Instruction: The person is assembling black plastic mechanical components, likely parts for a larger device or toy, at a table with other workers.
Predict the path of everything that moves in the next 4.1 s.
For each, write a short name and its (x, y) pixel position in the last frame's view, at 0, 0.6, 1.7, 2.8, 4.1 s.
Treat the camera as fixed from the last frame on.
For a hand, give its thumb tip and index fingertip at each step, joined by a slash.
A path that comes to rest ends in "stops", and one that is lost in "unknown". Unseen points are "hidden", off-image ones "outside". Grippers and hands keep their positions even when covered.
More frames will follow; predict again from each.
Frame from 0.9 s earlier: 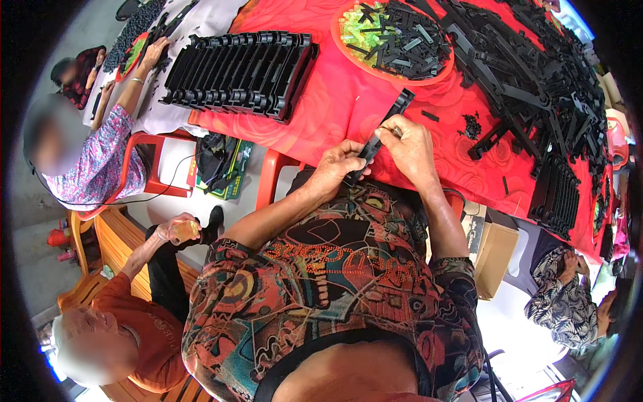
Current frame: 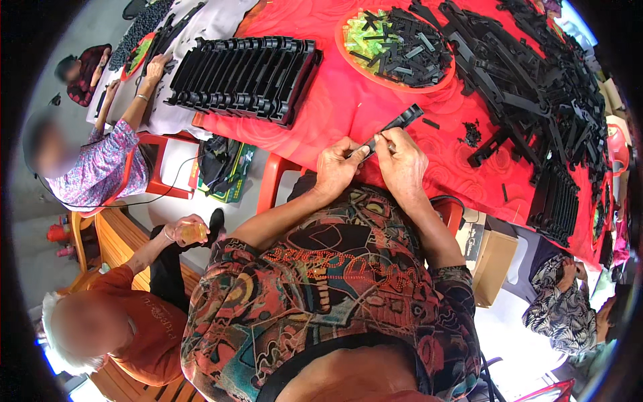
long black plastic bracket: (384, 134) (395, 120) (403, 126) stops
left hand: (365, 149)/(361, 154) (371, 135)/(364, 136) (380, 141)/(376, 137) (378, 148)/(377, 141) (383, 142)/(383, 142)
right hand: (380, 137)/(387, 139) (395, 129)/(411, 116) (391, 132)/(401, 128) (400, 130)/(405, 125) (394, 137)/(402, 133)

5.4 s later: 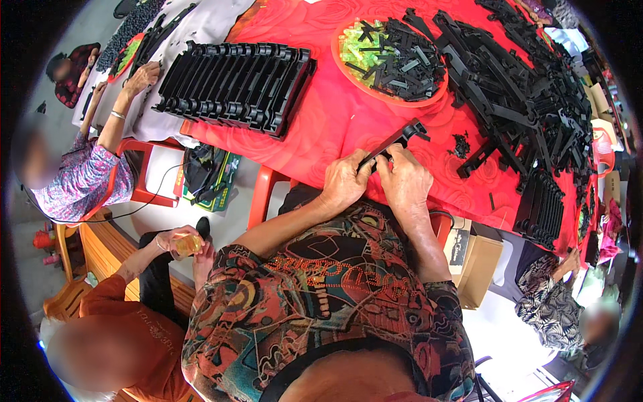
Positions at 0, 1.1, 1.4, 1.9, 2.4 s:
long black plastic bracket: (389, 146) (345, 124) (343, 139) (373, 169) (368, 151)
left hand: (371, 162)/(366, 161) (346, 138)/(354, 134) (345, 138)/(354, 147) (356, 167)/(354, 150) (354, 160)/(344, 163)
right hand: (383, 157)/(392, 154) (354, 174)/(369, 149) (380, 167)/(375, 165) (404, 173)/(401, 178) (426, 125)/(416, 127)

